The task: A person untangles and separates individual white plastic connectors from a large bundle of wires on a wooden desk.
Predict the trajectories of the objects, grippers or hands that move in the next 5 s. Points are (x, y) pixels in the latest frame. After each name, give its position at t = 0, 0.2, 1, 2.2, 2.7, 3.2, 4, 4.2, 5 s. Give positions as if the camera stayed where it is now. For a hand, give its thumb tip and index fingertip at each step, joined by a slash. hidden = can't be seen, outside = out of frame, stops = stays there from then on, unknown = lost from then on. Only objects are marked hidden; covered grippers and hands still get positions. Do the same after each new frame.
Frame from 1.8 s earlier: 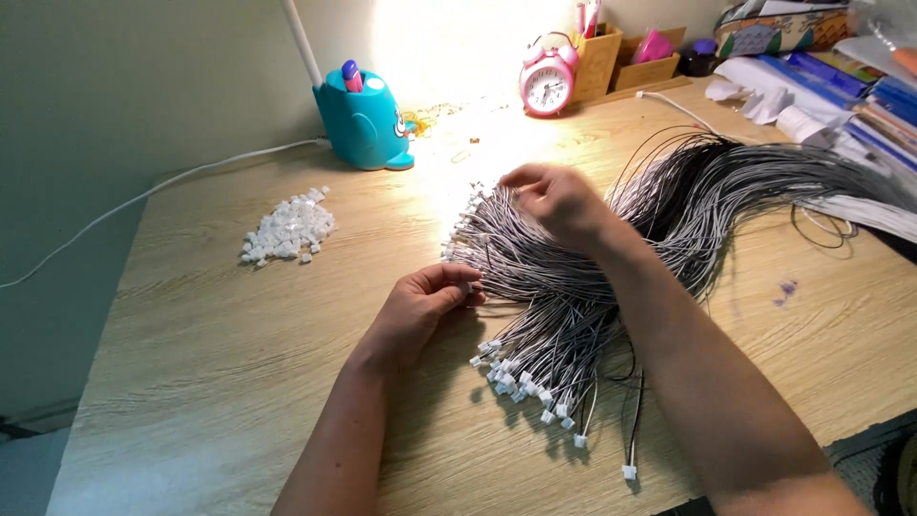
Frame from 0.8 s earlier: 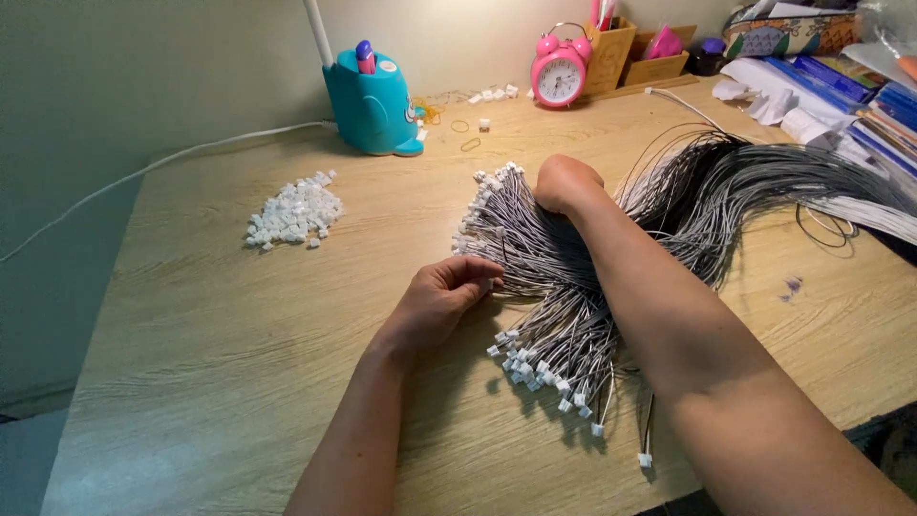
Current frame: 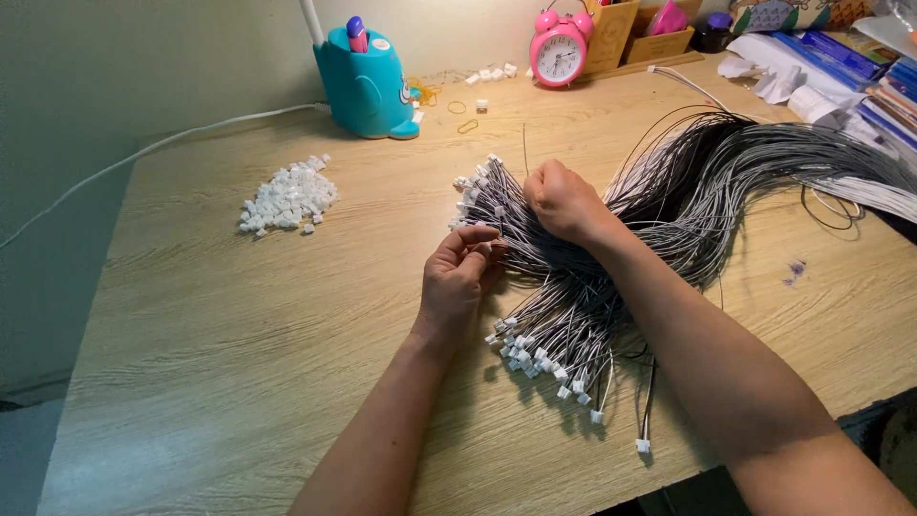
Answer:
large bundle of grey, black and white wires with connectors: (638, 247) (638, 247) (644, 249) (658, 258) (666, 257) (677, 255) (687, 250) (689, 248) (693, 242)
small white connector with attached wires: (490, 248) (499, 251) (500, 260) (492, 268) (515, 233) (488, 256) (488, 250) (483, 256) hidden
single grey wire with metal terminal: (526, 165) (548, 147) hidden hidden hidden hidden hidden hidden hidden
left hand: (486, 247)/(496, 229) (493, 248)/(506, 235) (500, 259)/(510, 232) (488, 270)/(495, 237) (511, 237)/(509, 201) (485, 259)/(488, 231) (487, 260)/(488, 240) (485, 261)/(459, 240) (492, 223)/(494, 209)
right hand: (527, 198)/(534, 203) (544, 163)/(546, 171) (501, 237)/(531, 225) (512, 240)/(521, 227) (513, 256)/(522, 232) (539, 241)/(529, 215) (542, 210)/(554, 177) (549, 197)/(565, 166) (548, 244)/(550, 241)

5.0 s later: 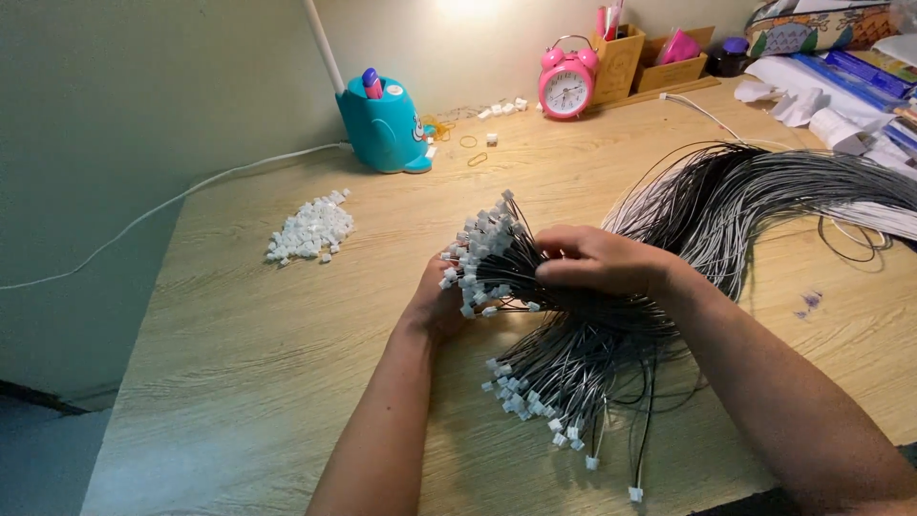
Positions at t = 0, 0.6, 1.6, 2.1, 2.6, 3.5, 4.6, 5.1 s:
single grey wire with metal terminal: hidden (573, 157) (528, 225) (470, 316) (537, 235) (509, 263) (515, 252) (512, 251)
left hand: (487, 255)/(489, 242) (496, 253)/(498, 238) (500, 278)/(504, 260) (501, 265)/(501, 254) (494, 264)/(499, 252) (488, 265)/(493, 259) stops
right hand: (534, 276)/(540, 273) (574, 158)/(576, 172) (541, 229)/(535, 231) (482, 311)/(486, 308) (543, 232)/(537, 233) (512, 261)/(517, 263) (521, 253)/(524, 257) (515, 251)/(511, 257)

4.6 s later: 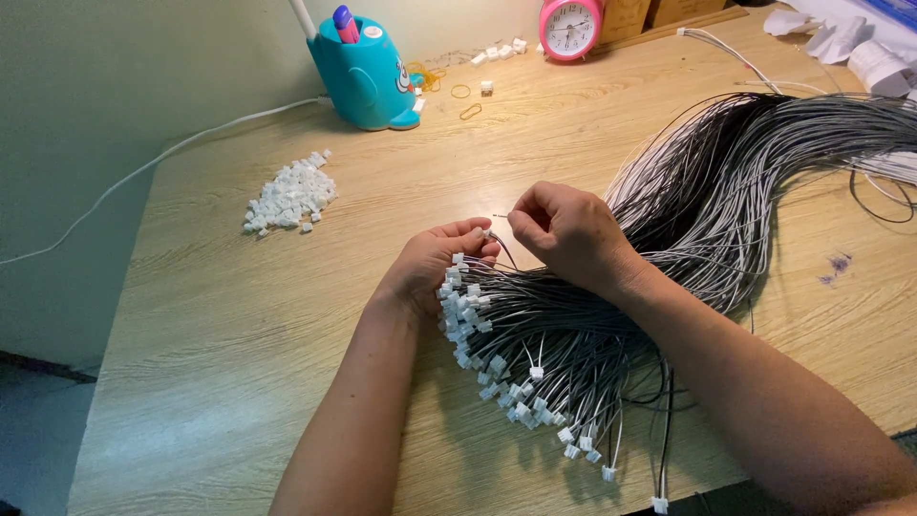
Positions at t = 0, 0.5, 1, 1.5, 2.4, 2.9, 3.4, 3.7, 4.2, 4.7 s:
large bundle of grey, black and white wires with connectors: (681, 265) (681, 265) (681, 265) (681, 265) (681, 265) (673, 252) (685, 257) (675, 245) stops
small white connector with attached wires: (487, 234) (486, 234) (487, 233) (487, 233) (477, 230) (460, 214) (444, 174) (449, 152) (457, 141) (461, 138)
single grey wire with metal terminal: (509, 216) (505, 215) (504, 213) (502, 217) (510, 210) (473, 256) (466, 205) (462, 179) (457, 139) (468, 141)
left hand: (482, 232)/(488, 226) (479, 232)/(485, 224) (480, 233)/(487, 225) (480, 232)/(487, 225) (472, 227)/(475, 219) (453, 211)/(455, 204) (439, 175)/(438, 166) (442, 153)/(445, 147) (450, 139)/(454, 135) (457, 140)/(461, 131)
right hand: (515, 217)/(518, 221) (508, 215)/(504, 222) (506, 214)/(504, 218) (502, 218)/(503, 222) (514, 210)/(512, 215) (479, 257)/(484, 250) (534, 313)/(536, 315) (486, 202)/(485, 211) (443, 151)/(454, 151) (468, 144)/(464, 147)

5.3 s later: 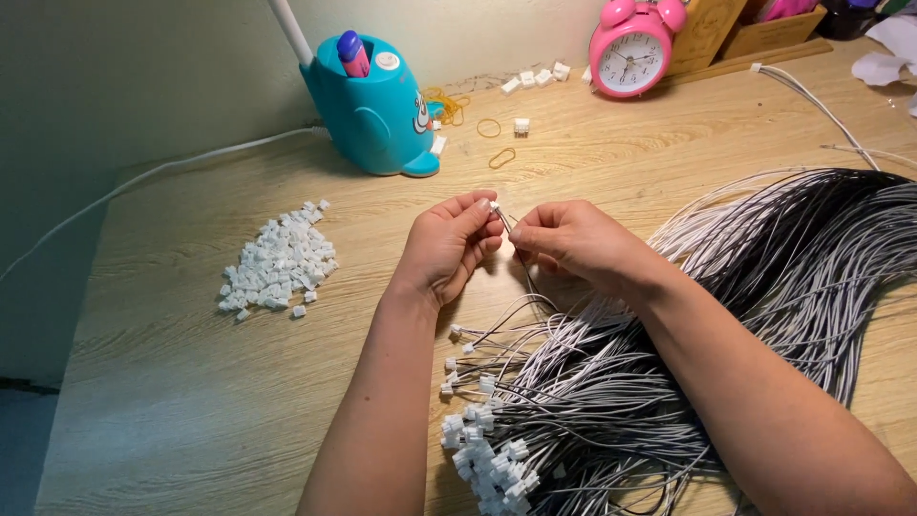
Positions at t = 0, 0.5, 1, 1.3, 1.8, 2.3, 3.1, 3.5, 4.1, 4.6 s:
single grey wire with metal terminal: (512, 225) (515, 222) (523, 206) (518, 213) (516, 218) stops
right hand: (508, 238)/(517, 246) (517, 229)/(523, 240) (527, 219)/(520, 213) (525, 225)/(520, 226) (521, 222)/(516, 227) (521, 223)/(516, 228) (520, 224)/(517, 216) (518, 220)/(518, 211) (520, 223)/(521, 210) (516, 221)/(521, 205)

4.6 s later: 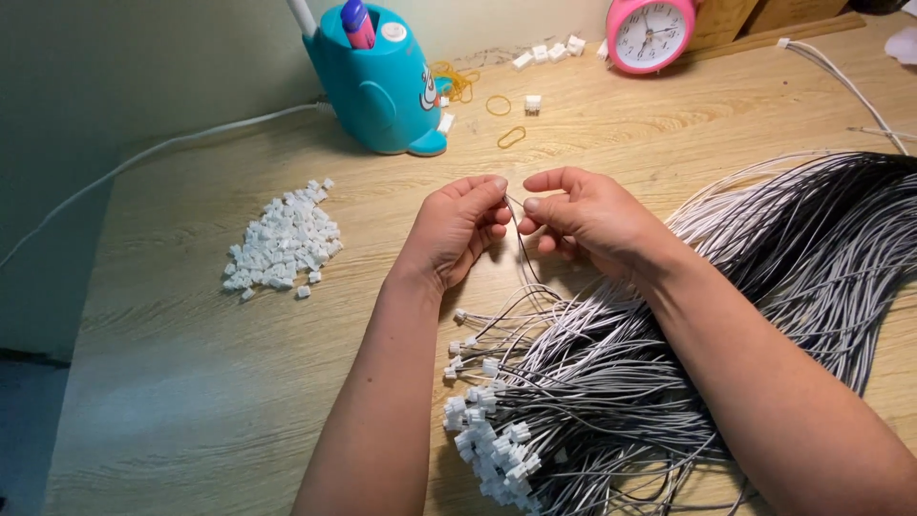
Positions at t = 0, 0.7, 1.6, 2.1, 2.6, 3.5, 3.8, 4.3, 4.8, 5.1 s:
single grey wire with metal terminal: (523, 205) (523, 198) (526, 187) (525, 186) (530, 188) (547, 224) (540, 221) (540, 227) stops
tied white and black cable with connector: (853, 86) (853, 86) (853, 86) (853, 86) (853, 86) (870, 24) (830, 80) (858, 3) (805, 150) (796, 169)
right hand: (524, 204)/(530, 186) (529, 210)/(527, 195) (526, 192)/(527, 201) (530, 193)/(529, 200) (531, 190)/(530, 204) (834, 3)/(819, 8) (799, 66)/(812, 69) (865, 3)/(859, 11) (783, 153)/(780, 156) (772, 182)/(766, 180)

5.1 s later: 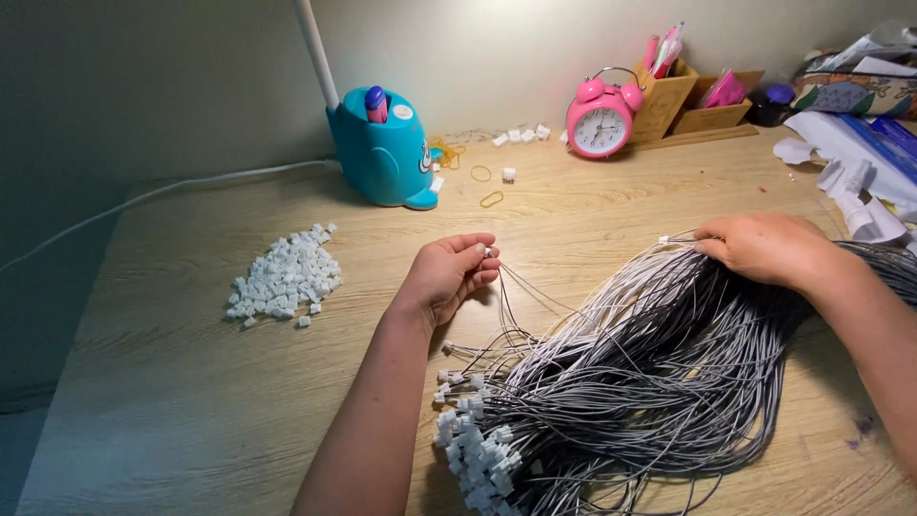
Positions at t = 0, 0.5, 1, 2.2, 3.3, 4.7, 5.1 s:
tied white and black cable with connector: (716, 236) (842, 167) outside (674, 263) stops
left hand: (484, 248)/(494, 242) (485, 248)/(493, 238) (477, 252)/(484, 243) (487, 253)/(492, 244) (483, 247)/(485, 239) (508, 267)/(499, 242) (511, 276)/(501, 244)
right hand: (698, 244)/(695, 244) (834, 122)/(825, 128) outside (513, 265)/(517, 270) (499, 269)/(503, 276) (505, 264)/(508, 268) (505, 261)/(507, 267)

